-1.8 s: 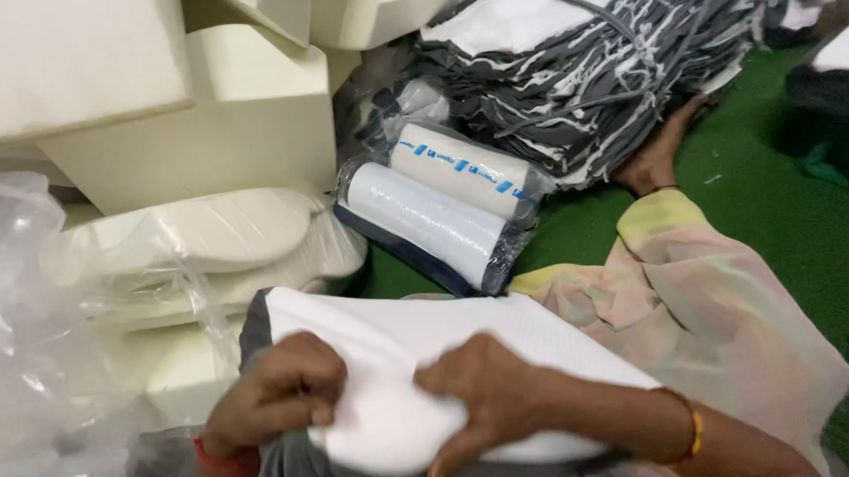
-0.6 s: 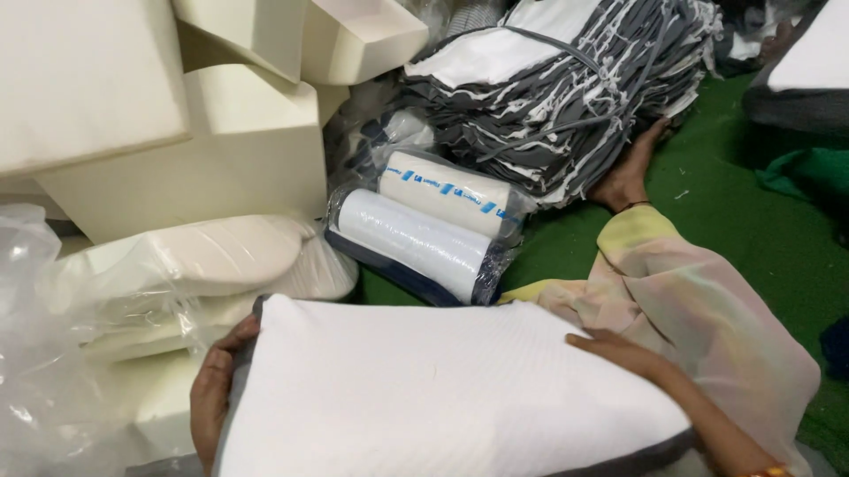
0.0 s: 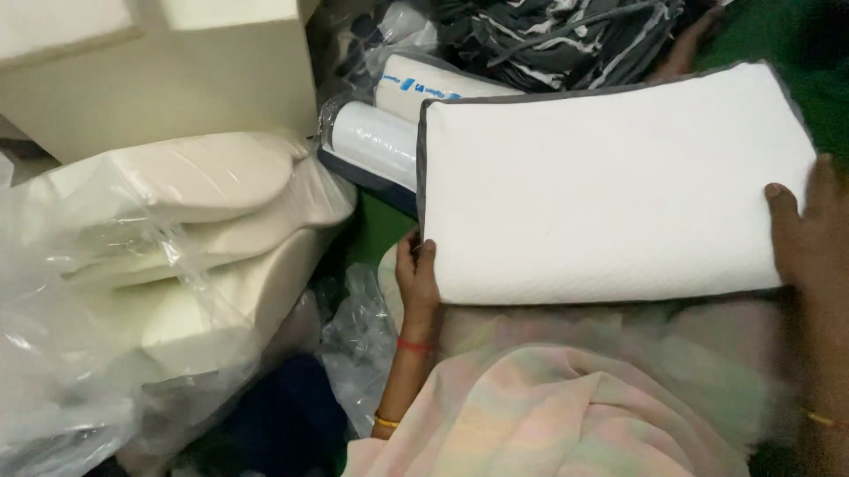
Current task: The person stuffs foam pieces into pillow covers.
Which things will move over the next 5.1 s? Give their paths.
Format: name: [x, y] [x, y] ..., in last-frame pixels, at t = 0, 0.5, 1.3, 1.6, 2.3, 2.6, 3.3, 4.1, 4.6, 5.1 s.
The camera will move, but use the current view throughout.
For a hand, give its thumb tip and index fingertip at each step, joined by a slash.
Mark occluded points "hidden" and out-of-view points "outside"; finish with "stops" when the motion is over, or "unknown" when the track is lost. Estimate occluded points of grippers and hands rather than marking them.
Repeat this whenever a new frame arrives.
white foam pillow with grey sides: [613, 195] [626, 204] [612, 206] [613, 201] [617, 200] [617, 197] [614, 217] [577, 234] [577, 234] [568, 184]
left hand: [435, 244]/[422, 225] [443, 287]/[433, 302] [434, 286]/[424, 282] [436, 284]/[427, 281] [434, 282]/[424, 279] [431, 272]/[415, 257] [526, 134]/[507, 127] [475, 66]/[457, 86] [553, 146]/[521, 153] [610, 117]/[556, 78]
right hand: [779, 191]/[834, 172] [463, 284]/[474, 219] [534, 284]/[559, 229] [534, 257]/[547, 249] [548, 158]/[556, 160] [761, 157]/[741, 162] [833, 328]/outside [725, 250]/[799, 226] [626, 301]/[717, 275] [599, 286]/[655, 230]

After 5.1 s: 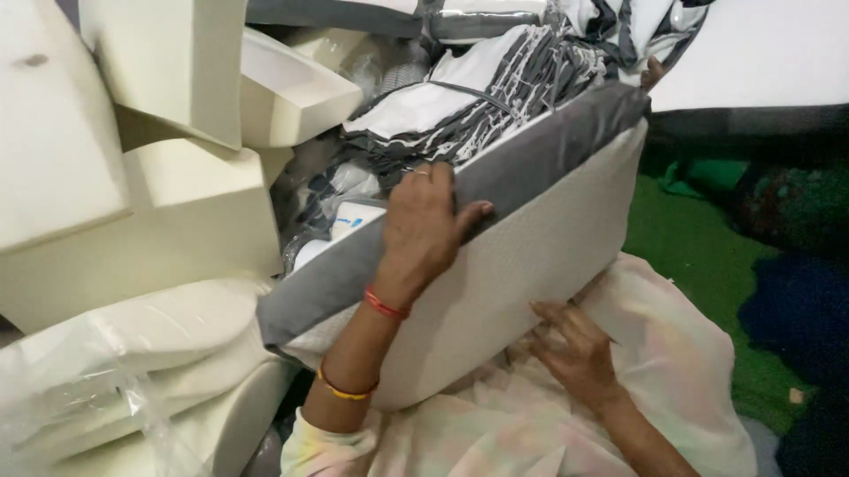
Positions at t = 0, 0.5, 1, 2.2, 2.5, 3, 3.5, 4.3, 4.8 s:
white foam pillow with grey sides: [478, 258] [527, 324] [534, 313] [539, 331] [546, 325] [489, 308] [482, 335] [488, 303] [525, 300]
left hand: [490, 205]/[447, 182] [549, 338]/[524, 331] [548, 299]/[548, 306] [472, 423]/[457, 426] [469, 395]/[443, 407] [389, 322]/[346, 334] [466, 326]/[433, 320] [467, 292]/[424, 288] [432, 408]/[398, 370]
right hand: [528, 343]/[558, 287] [558, 371]/[551, 294] [545, 306]/[545, 298] [468, 406]/[498, 382] [465, 369]/[483, 368] [496, 317]/[506, 268] [486, 318]/[514, 309] [497, 278]/[529, 271] [536, 376]/[572, 345]

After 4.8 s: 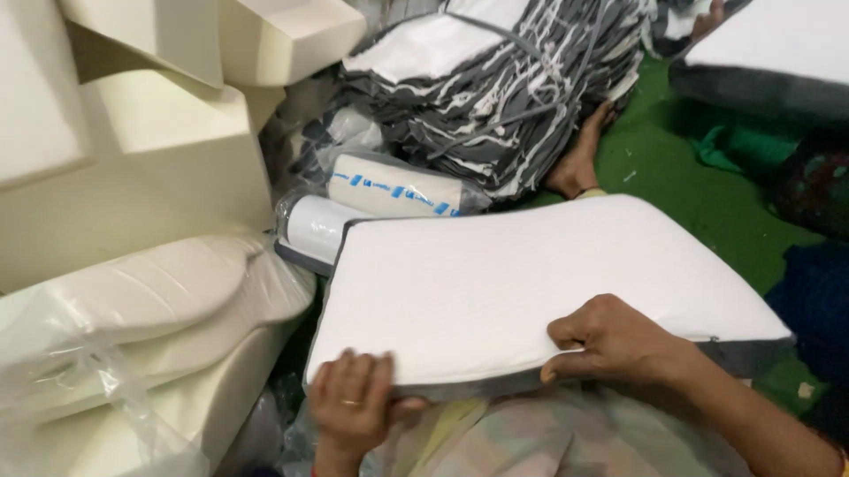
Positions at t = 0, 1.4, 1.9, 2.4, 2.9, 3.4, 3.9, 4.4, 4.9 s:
white foam pillow with grey sides: [537, 294] [514, 249] [531, 263] [527, 262] [509, 272] [504, 331] [534, 373] [514, 380] [517, 388]
left hand: [431, 404]/[397, 364] [324, 315]/[320, 342] [353, 355]/[339, 378] [421, 213]/[386, 183] [369, 204]/[362, 205] [337, 249]/[320, 265] [461, 300]/[446, 311] [448, 316]/[434, 345] [460, 315]/[431, 309]
right hand: [543, 375]/[584, 344] [575, 361]/[570, 289] [678, 349]/[687, 336] [449, 299]/[442, 249] [602, 181]/[629, 165] [676, 220]/[683, 212] unknown

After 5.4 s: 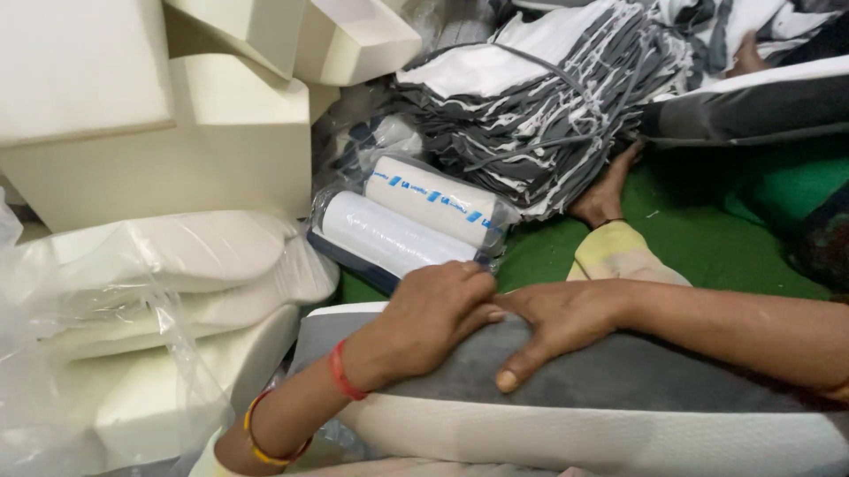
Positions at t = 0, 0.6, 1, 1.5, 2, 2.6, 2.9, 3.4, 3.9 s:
white foam pillow with grey sides: [564, 384] [567, 420] [586, 398] [565, 413] [564, 420] [565, 408] [575, 412] [583, 418] [583, 442]
left hand: [499, 324]/[479, 310] [431, 387]/[425, 397] [453, 319]/[413, 316] [345, 350]/[333, 349] [371, 359]/[344, 371] [279, 341]/[333, 339] [309, 344]/[334, 336] [353, 329]/[333, 334] [449, 395]/[425, 375]
right hand: [514, 387]/[500, 335] [530, 386]/[472, 369] [560, 434]/[489, 306] [510, 453]/[457, 331] [514, 464]/[458, 347] [523, 449]/[467, 330] [529, 453]/[471, 331] [528, 462]/[475, 333] [522, 472]/[461, 366]

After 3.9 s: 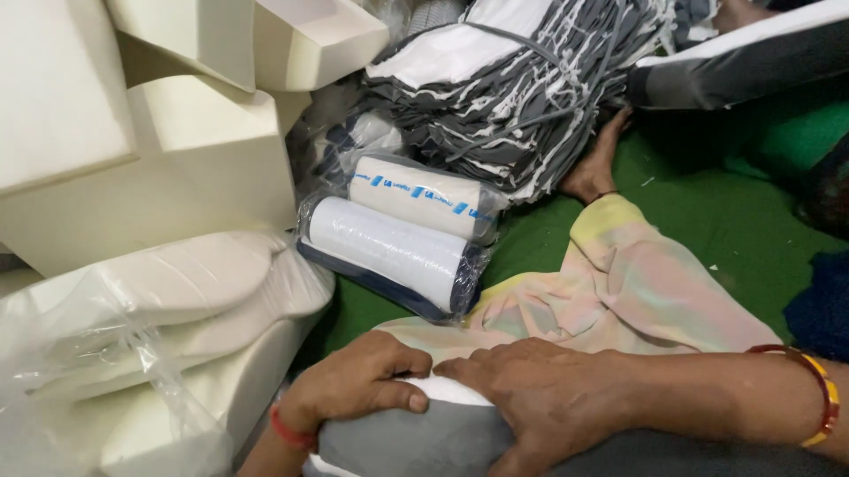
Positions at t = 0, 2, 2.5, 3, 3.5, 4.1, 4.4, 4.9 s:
white foam pillow with grey sides: [564, 444] [552, 343] [567, 346] [549, 373] [544, 367] [525, 338] [527, 332] [523, 342]
left hand: [426, 405]/[405, 384] [315, 370]/[321, 392] [465, 248]/[450, 263] [438, 267]/[427, 278] [387, 284]/[388, 292] [481, 252]/[465, 236] [469, 241]/[461, 244] [458, 261]/[445, 251]
right hand: outside/[438, 373] [747, 336]/[739, 322] [458, 329]/[466, 267] [620, 242]/[645, 246] [645, 222]/[659, 224] [604, 219]/[621, 210] [527, 240]/[553, 220] [464, 244]/[487, 246]

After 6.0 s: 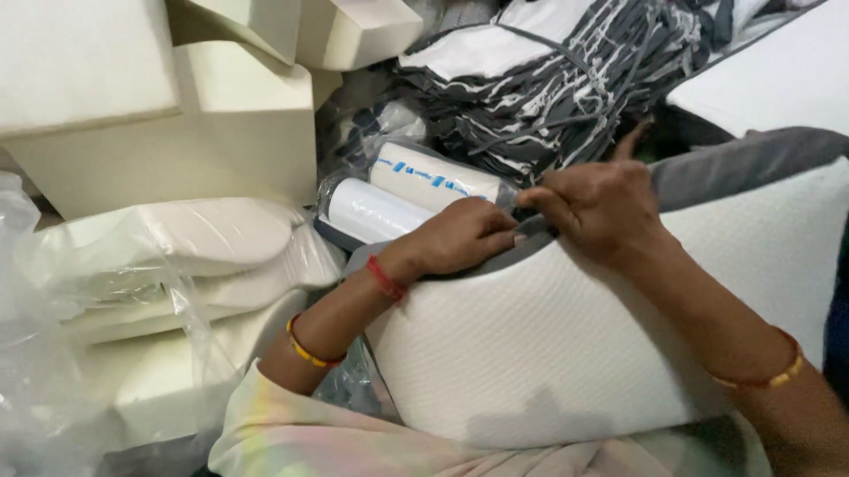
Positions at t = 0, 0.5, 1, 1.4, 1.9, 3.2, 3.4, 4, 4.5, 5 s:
white foam pillow with grey sides: [597, 305] [605, 340] [603, 345] [576, 329] [573, 336] [557, 314] [551, 316] [553, 299] [540, 290] [556, 288]
left hand: [519, 242]/[514, 243] [522, 315]/[523, 334] [507, 339]/[504, 359] [474, 342]/[451, 315] [452, 360]/[437, 383] [413, 270]/[394, 284] [399, 263]/[371, 271] [406, 244]/[401, 252] [394, 250]/[392, 255] [364, 246]/[364, 251]
right hand: [527, 197]/[565, 215] [547, 347]/[560, 304] [517, 346]/[536, 348] [503, 313]/[544, 325] [491, 308]/[525, 324] [684, 211]/[701, 243] [679, 208]/[721, 220] [415, 305]/[451, 251] [544, 218]/[582, 209] [757, 181]/[757, 187]

